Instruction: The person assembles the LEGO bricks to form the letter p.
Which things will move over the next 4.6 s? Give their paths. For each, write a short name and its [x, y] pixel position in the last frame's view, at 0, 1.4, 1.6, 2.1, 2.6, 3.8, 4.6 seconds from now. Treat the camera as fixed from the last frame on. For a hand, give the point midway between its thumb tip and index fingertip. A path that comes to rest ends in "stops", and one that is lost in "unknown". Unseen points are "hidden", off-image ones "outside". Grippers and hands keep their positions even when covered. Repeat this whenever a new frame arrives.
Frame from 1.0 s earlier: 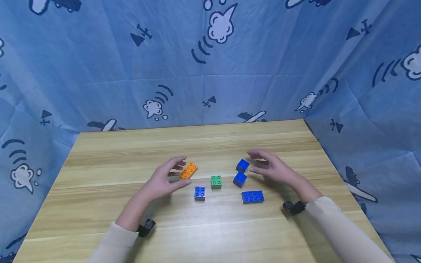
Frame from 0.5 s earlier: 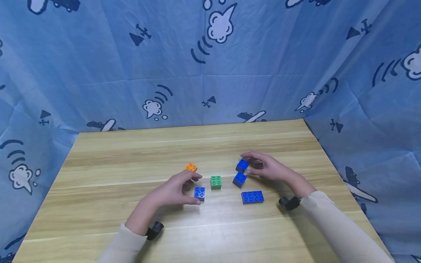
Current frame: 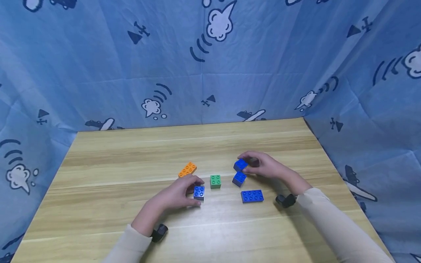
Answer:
blue square brick: [240, 165] [227, 163] [219, 169] [205, 184] [202, 186] stops
right hand: [247, 164] [234, 164] [226, 170] [212, 185] [209, 188] stops

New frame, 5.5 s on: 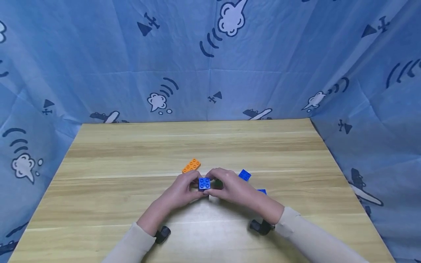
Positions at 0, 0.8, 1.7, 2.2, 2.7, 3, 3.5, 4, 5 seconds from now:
orange rectangular brick: [191, 167] [191, 167] [191, 167] [191, 168] [192, 167] [197, 164] [208, 161] [213, 165] [212, 180]
right hand: [212, 187] [210, 162] [197, 167] [197, 168] [198, 168] [202, 165] [212, 163] [218, 167] [216, 183]

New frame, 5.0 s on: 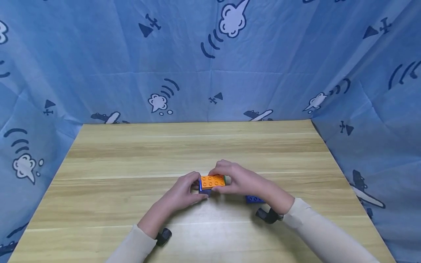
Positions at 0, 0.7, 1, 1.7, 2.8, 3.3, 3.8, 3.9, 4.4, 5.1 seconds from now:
green square brick: [227, 180] [227, 180] [227, 180] [227, 180] [227, 180] [227, 180] [227, 180] [227, 180] [221, 177] [222, 170]
right hand: [217, 185] [215, 185] [215, 186] [215, 186] [217, 187] [229, 179] [227, 181] [227, 181] [227, 181] [230, 173]

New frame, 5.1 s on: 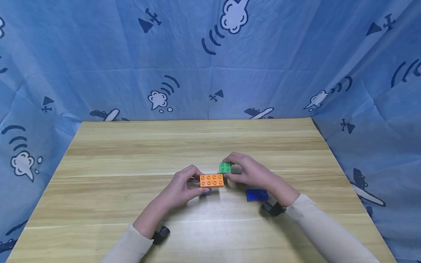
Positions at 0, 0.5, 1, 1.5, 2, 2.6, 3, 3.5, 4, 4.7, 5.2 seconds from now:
green square brick: [225, 168] [224, 159] [217, 161] [209, 170] [206, 174] stops
right hand: [230, 171] [230, 162] [223, 163] [215, 173] [212, 177] [212, 179] stops

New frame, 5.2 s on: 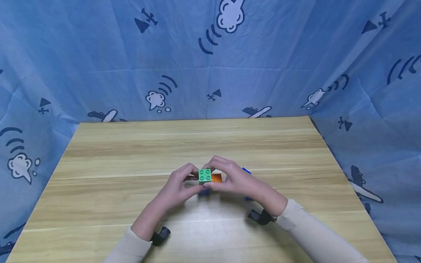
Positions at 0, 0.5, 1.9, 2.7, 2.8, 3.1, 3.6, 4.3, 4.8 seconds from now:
blue square brick: [246, 171] [246, 171] [244, 174] [243, 172] [243, 171] [239, 171] [232, 172] [223, 175] [223, 175]
right hand: [211, 180] [223, 170] [248, 176] [249, 173] [248, 172] [244, 172] [236, 175] [228, 178] [227, 179]

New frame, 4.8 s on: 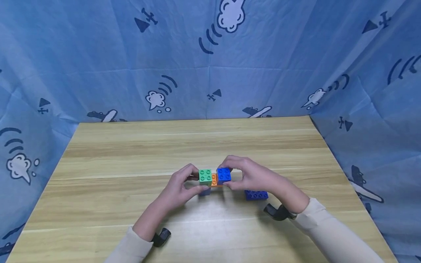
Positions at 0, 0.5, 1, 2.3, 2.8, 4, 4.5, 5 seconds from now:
blue rectangular brick: [257, 194] [257, 194] [257, 194] [257, 194] [257, 194] [251, 179] [243, 166] [235, 157]
right hand: [228, 179] [228, 179] [227, 179] [249, 186] [257, 191] [255, 181] [248, 168] [240, 161]

